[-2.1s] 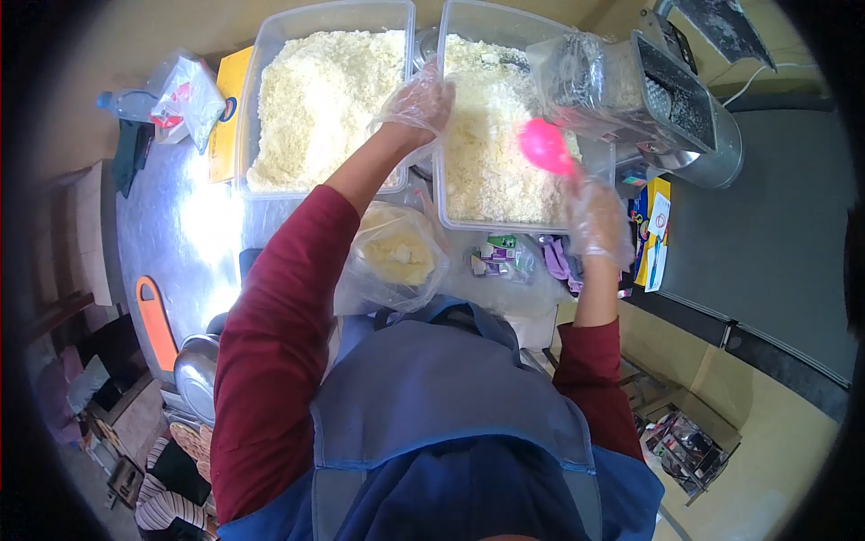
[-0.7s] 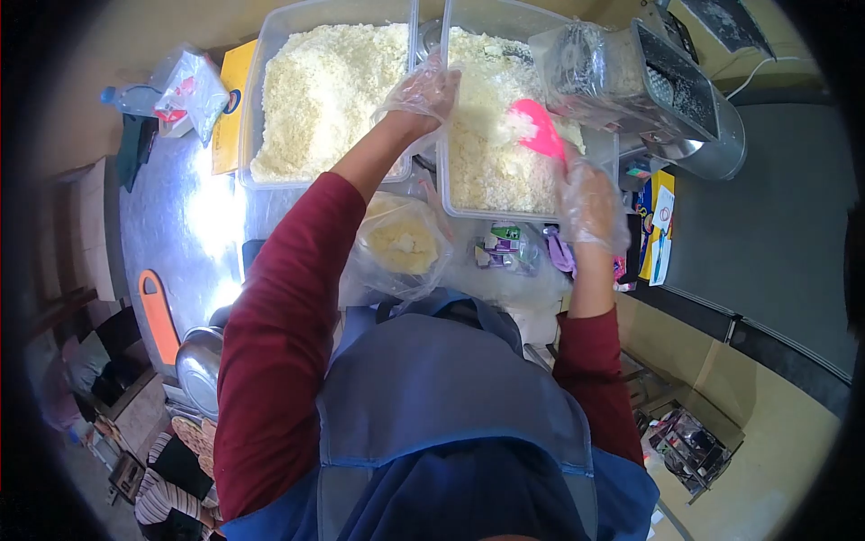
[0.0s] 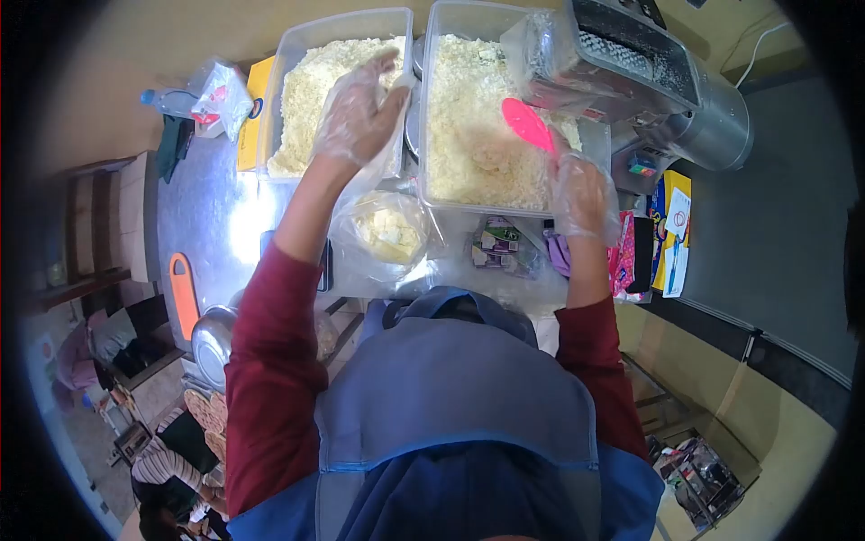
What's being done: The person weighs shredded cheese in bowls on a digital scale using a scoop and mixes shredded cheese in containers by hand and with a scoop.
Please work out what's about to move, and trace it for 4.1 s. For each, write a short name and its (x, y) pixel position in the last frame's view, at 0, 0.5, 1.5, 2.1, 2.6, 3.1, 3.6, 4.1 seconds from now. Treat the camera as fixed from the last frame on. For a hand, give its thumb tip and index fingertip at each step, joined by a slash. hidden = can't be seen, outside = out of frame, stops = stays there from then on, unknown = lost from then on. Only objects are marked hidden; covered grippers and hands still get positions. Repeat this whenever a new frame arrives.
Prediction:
pink plastic scoop: (530, 126) (542, 134) (528, 143) (499, 152) (540, 136) (538, 139) (524, 140) (503, 160)
left hand: (408, 89)/(395, 58) (488, 165)/(479, 165) (361, 244)/(358, 227) (445, 168)/(447, 156) (479, 147)/(474, 140) (452, 141)/(444, 132) (377, 242)/(370, 224) (404, 154)/(400, 136)
right hand: (549, 160)/(551, 135) (564, 168)/(567, 141) (556, 163)/(553, 148) (540, 163)/(536, 144) (564, 168)/(567, 142) (564, 168)/(563, 144) (543, 158)/(548, 155) (536, 177)/(536, 162)

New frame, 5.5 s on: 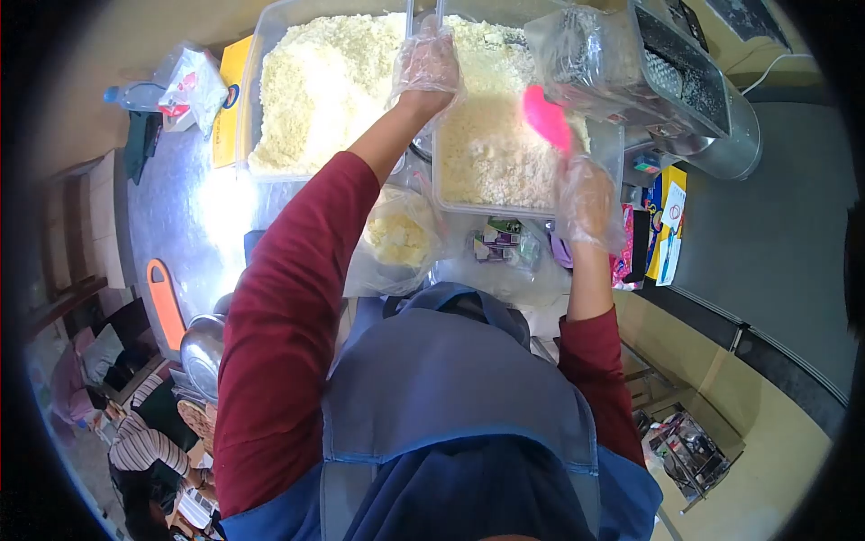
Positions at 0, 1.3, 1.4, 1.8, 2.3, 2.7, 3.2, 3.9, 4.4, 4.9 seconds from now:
pink plastic scoop: (547, 119) (495, 109) (541, 116) (498, 106) (525, 121) (527, 96) (496, 52) (542, 148) (554, 139) (553, 142)
left hand: (450, 39)/(436, 22) (446, 39)/(434, 21) (446, 38)/(432, 21) (445, 37)/(436, 22) (446, 36)/(442, 27) (449, 42)/(435, 21) (450, 45)/(438, 23) (435, 68)/(419, 25) (461, 169)/(456, 163) (473, 165)/(466, 159)
right hand: (556, 153)/(560, 156) (520, 141)/(528, 124) (548, 154)/(558, 143) (519, 143)/(529, 120) (538, 164)/(550, 151) (537, 120)/(544, 119) (510, 74)/(504, 68) (570, 184)/(568, 147) (569, 173)/(573, 145) (569, 176)/(570, 146)

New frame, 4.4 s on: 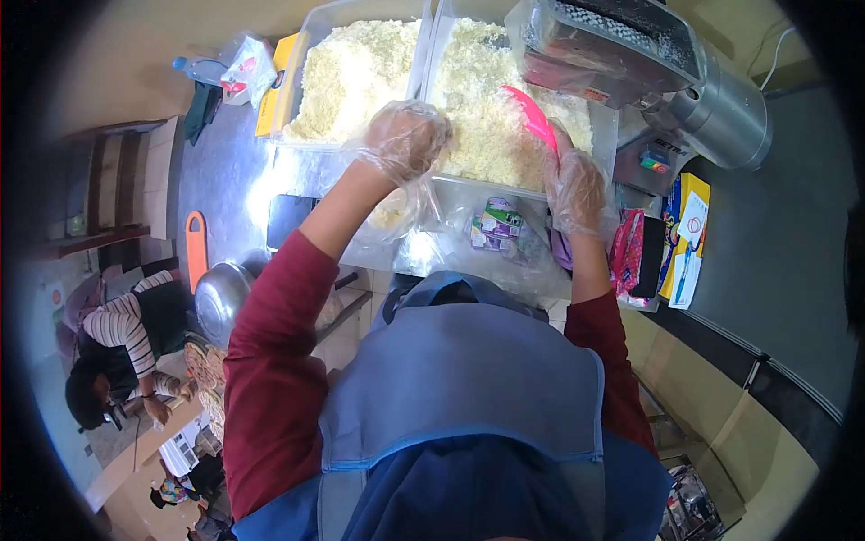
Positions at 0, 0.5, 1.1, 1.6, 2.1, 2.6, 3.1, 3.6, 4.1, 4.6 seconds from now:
pink plastic scoop: (534, 116) (534, 120) (536, 132) (553, 115) (482, 105) (461, 128) (465, 102) (509, 104) (548, 116) (552, 117)
left hand: (440, 139)/(437, 134) (454, 138)/(450, 134) (370, 197)/(366, 182) (416, 160)/(418, 145) (424, 74)/(427, 67) (441, 48)/(430, 35) (439, 48)/(428, 38) (431, 56)/(430, 27) (438, 107)/(437, 96) (455, 85)/(446, 87)
right hand: (550, 150)/(556, 124) (551, 155)/(553, 126) (561, 164)/(562, 152) (579, 152)/(582, 130) (519, 133)/(521, 123) (504, 155)/(512, 155) (500, 130)/(505, 120) (533, 145)/(542, 124) (566, 150)/(574, 128) (566, 154)/(575, 132)

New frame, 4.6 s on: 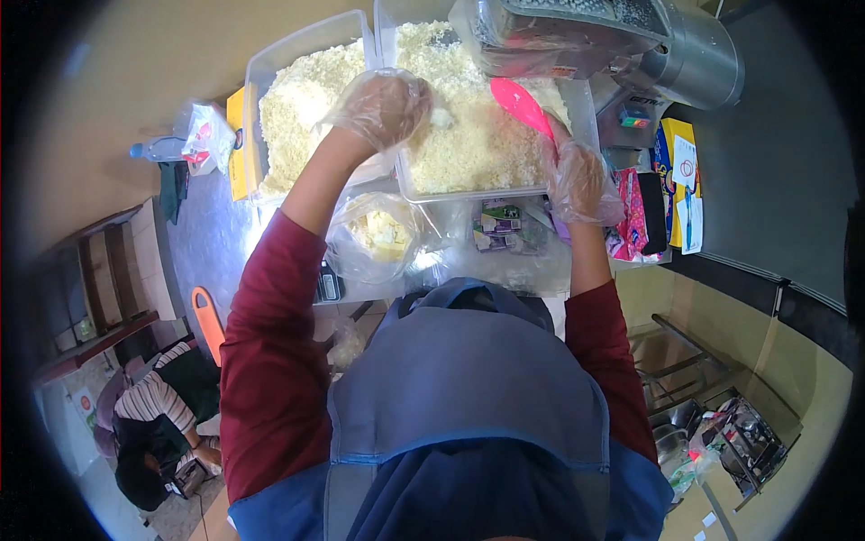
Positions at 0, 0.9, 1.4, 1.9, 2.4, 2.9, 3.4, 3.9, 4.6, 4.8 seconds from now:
pink plastic scoop: (523, 105) (524, 105) (473, 112) (463, 115) (529, 107) (534, 108) (492, 136) (480, 134) (525, 119) (465, 91)
left hand: (418, 101)/(408, 104) (362, 216)/(363, 193) (388, 71)/(378, 58) (395, 69)/(395, 67) (407, 70)/(396, 45) (464, 157)/(464, 149) (387, 198)/(388, 188) (373, 79)/(374, 70) (391, 47)/(395, 49) (400, 49)/(396, 47)
right hand: (547, 140)/(550, 114) (558, 140)/(558, 114) (511, 145)/(509, 117) (495, 154)/(498, 122) (554, 144)/(556, 118) (553, 143)/(559, 115) (535, 166)/(530, 132) (515, 153)/(518, 134) (522, 131)/(533, 133) (487, 143)/(503, 134)

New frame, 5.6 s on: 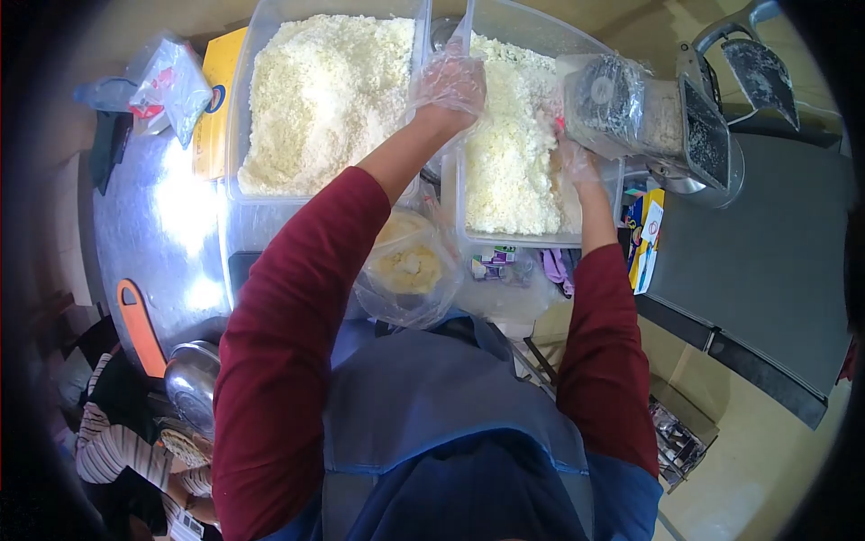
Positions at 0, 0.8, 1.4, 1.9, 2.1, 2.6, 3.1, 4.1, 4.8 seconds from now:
pink plastic scoop: (560, 124) (562, 157) (539, 172) (515, 65) (515, 118) (573, 163) (513, 176) (594, 177) (549, 142)
left hand: (486, 66)/(465, 45) (474, 73)/(474, 67) (478, 64)/(462, 54) (478, 58)/(464, 53) (477, 59)/(464, 54) (476, 58)/(464, 55) (477, 57)/(461, 50) (507, 118)/(501, 89) (460, 203)/(447, 172)
right hand: (559, 141)/(566, 139) (580, 199)/(575, 165) (572, 206)/(577, 170) (533, 88)/(526, 82) (535, 142)/(533, 115) (582, 192)/(587, 169) (552, 205)/(549, 177) (603, 214)/(611, 184) (562, 168)/(557, 159)

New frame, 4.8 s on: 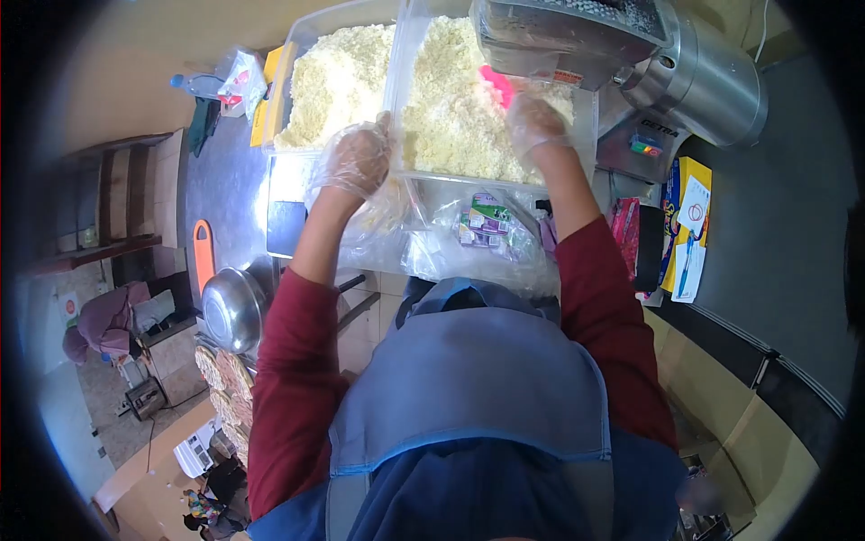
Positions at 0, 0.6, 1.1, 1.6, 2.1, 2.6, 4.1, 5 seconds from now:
pink plastic scoop: (500, 88) (467, 138) (511, 130) (537, 122) (527, 111) (516, 101) (529, 110) (501, 136)
left hand: (387, 139)/(386, 119) (382, 146)/(385, 116) (385, 147)/(385, 117) (387, 147)/(386, 116) (390, 149)/(387, 114) (413, 66)/(404, 46) stops
right hand: (518, 111)/(520, 107) (509, 153)/(503, 127) (536, 153)/(540, 153) (544, 142)/(555, 137) (496, 123)/(506, 133) (522, 123)/(532, 115) (534, 130)/(550, 141) (508, 133)/(524, 141)

